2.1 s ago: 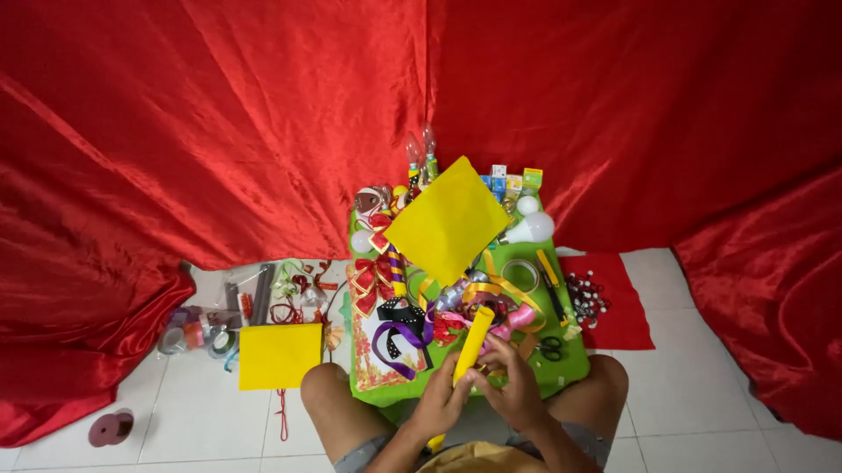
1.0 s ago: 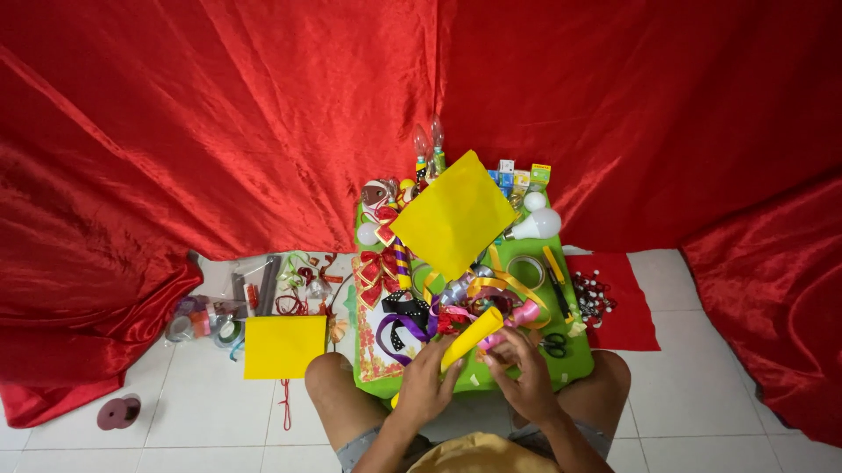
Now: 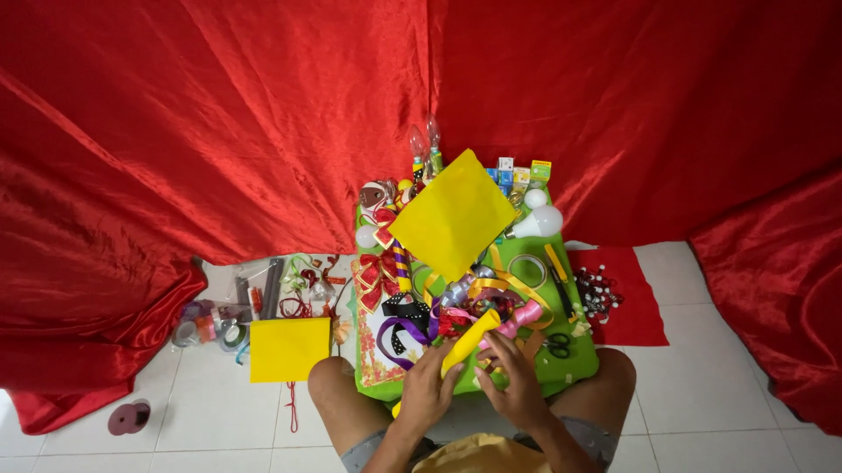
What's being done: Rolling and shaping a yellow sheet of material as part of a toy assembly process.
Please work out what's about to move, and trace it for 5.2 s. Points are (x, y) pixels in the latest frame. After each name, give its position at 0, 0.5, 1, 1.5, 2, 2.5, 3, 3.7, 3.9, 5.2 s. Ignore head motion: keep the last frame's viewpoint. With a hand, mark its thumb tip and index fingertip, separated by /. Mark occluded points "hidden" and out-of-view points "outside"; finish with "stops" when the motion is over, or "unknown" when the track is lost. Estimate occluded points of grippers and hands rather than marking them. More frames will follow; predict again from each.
rolled yellow felt sheet: (447, 363) (446, 366) (447, 367) (449, 380) (455, 387) (453, 381) (453, 362) (453, 365) (451, 368) (443, 362)
left hand: (461, 366)/(454, 343) (461, 370)/(455, 345) (457, 374)/(453, 352) (458, 389)/(460, 364) (465, 396)/(469, 373) (463, 390)/(467, 366) (462, 368)/(459, 346) (462, 372)/(461, 348) (462, 374)/(461, 349) (451, 369)/(454, 346)
right hand: (476, 374)/(486, 335) (482, 369)/(487, 337) (490, 361)/(497, 333) (503, 373)/(512, 359) (504, 390)/(495, 370) (501, 375)/(499, 366) (484, 373)/(489, 335) (481, 368)/(484, 336) (483, 370)/(483, 340) (506, 362)/(512, 348)

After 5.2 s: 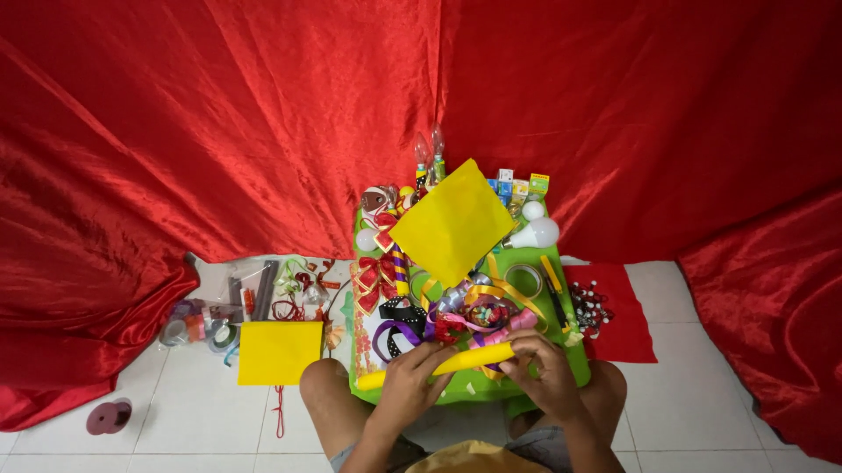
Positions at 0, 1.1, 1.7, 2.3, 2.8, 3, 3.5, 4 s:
rolled yellow felt sheet: (442, 365) (441, 372) (443, 383) (443, 388) (441, 383) (439, 384) (439, 373) (448, 365)
left hand: (450, 372)/(454, 350) (446, 385)/(456, 357) (447, 393)/(453, 370) (448, 398)/(454, 375) (444, 394)/(452, 370) (447, 391)/(452, 370) (447, 382)/(446, 359) (461, 371)/(456, 347)
right hand: (503, 368)/(510, 355) (499, 387)/(511, 380) (496, 380)/(492, 368) (495, 391)/(486, 384) (495, 374)/(498, 367) (492, 367)/(496, 360) (495, 354)/(508, 328) (474, 370)/(484, 333)

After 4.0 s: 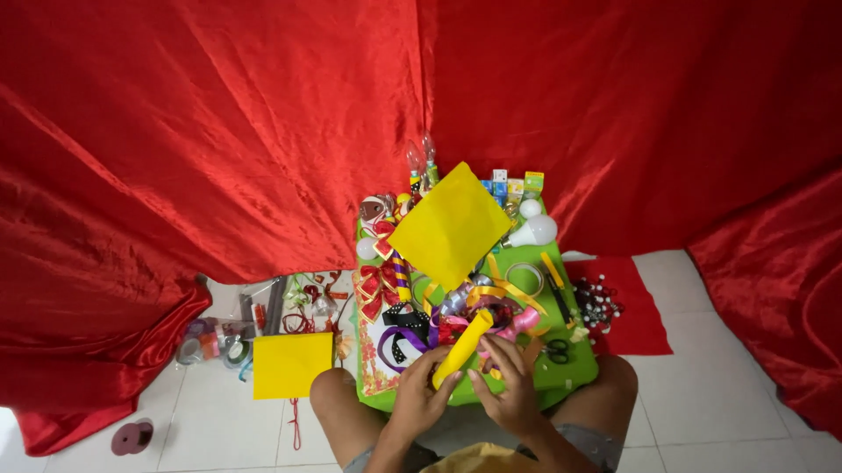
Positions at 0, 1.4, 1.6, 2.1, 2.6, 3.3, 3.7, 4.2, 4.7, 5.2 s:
left hand: (458, 376)/(453, 352) (460, 375)/(456, 350) (460, 376)/(455, 348) (458, 376)/(454, 349) (461, 378)/(454, 352) (454, 376)/(448, 350) (455, 375)/(451, 349) (462, 392)/(459, 364) (465, 387)/(459, 359) (465, 384)/(459, 357)
right hand: (472, 374)/(479, 337) (468, 366)/(479, 351) (467, 363)/(477, 345) (461, 365)/(481, 336) (467, 366)/(488, 345) (467, 366)/(476, 343) (474, 361)/(474, 341) (492, 360)/(502, 354) (488, 374)/(502, 356) (497, 358)/(506, 350)

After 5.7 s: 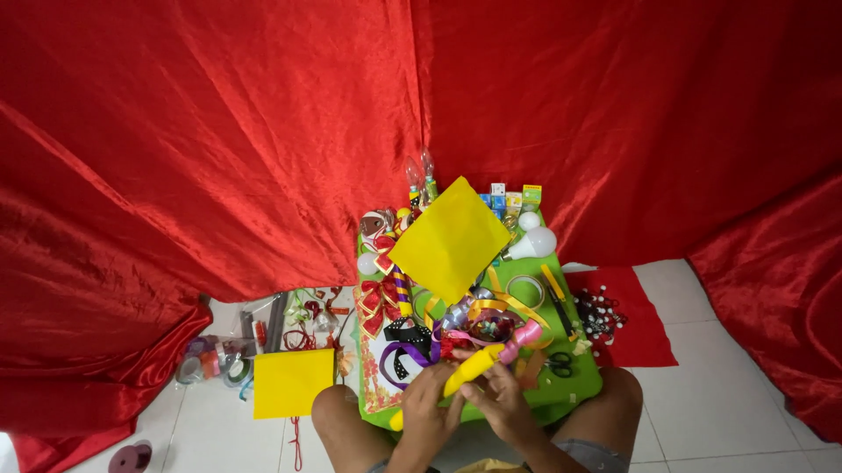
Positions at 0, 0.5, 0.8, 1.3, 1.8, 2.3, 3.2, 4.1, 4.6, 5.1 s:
rolled yellow felt sheet: (449, 386) (468, 370) (479, 379) (483, 384) (479, 378) (476, 372) (473, 367) (476, 372) (482, 373) (477, 367)
left hand: (465, 388)/(455, 369) (470, 362)/(464, 339) (455, 366)/(424, 340) (429, 362)/(425, 352) (418, 358)/(406, 348) (412, 359)/(397, 351) (444, 364)/(411, 349) (455, 362)/(430, 343) (459, 365)/(439, 353) (455, 364)/(429, 346)
right hand: (464, 393)/(460, 355) (465, 398)/(456, 363) (476, 398)/(475, 376) (478, 395)/(479, 371) (487, 394)/(483, 369) (490, 390)/(489, 366) (486, 385)/(486, 357) (474, 399)/(473, 356) (480, 384)/(481, 357) (475, 380)/(480, 351)

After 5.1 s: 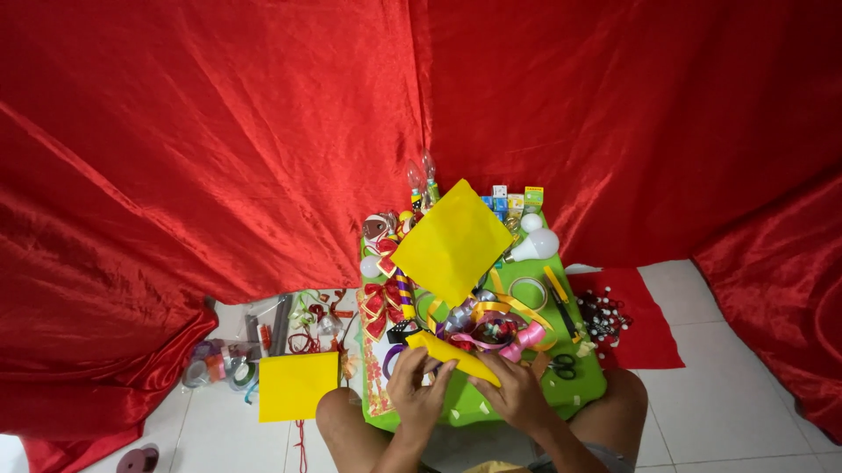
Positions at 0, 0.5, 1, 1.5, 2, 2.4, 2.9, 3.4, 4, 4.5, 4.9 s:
left hand: (454, 365)/(428, 348) (456, 361)/(443, 345) (434, 358)/(437, 352) (424, 353)/(407, 346) (429, 364)/(431, 356) (429, 369)/(429, 352) (431, 369)/(432, 360) (432, 372)/(437, 365) (425, 371)/(437, 358) stops

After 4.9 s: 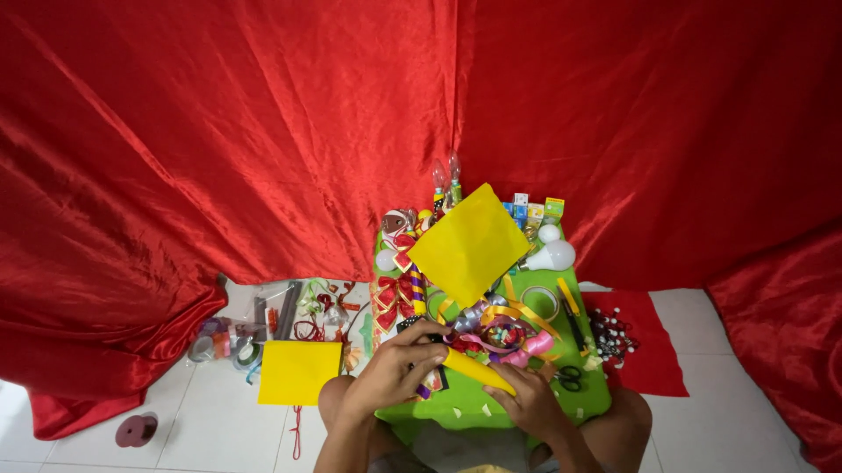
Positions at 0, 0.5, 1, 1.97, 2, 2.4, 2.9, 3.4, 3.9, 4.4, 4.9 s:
rolled yellow felt sheet: (487, 376) (499, 373) (490, 376) (489, 377) (489, 378) (489, 376) (490, 377) (488, 381) (472, 395) (452, 380) (445, 384)
left hand: (437, 361)/(448, 355) (450, 356)/(440, 346) (473, 378)/(432, 352) (479, 379)/(442, 357) (479, 379)/(441, 356) (479, 378)/(443, 357) (457, 374)/(426, 327) (425, 346)/(428, 337) (459, 371)/(468, 364) (430, 349)/(434, 351) (416, 344)/(430, 352)
right hand: (490, 392)/(492, 366) (497, 386)/(501, 359) (491, 390)/(496, 363) (488, 388)/(496, 363) (488, 388)/(496, 363) (488, 387)/(496, 362) (490, 388)/(496, 361) (496, 400)/(495, 376) (486, 410)/(473, 399) (509, 422)/(493, 399) (511, 449)/(491, 414)

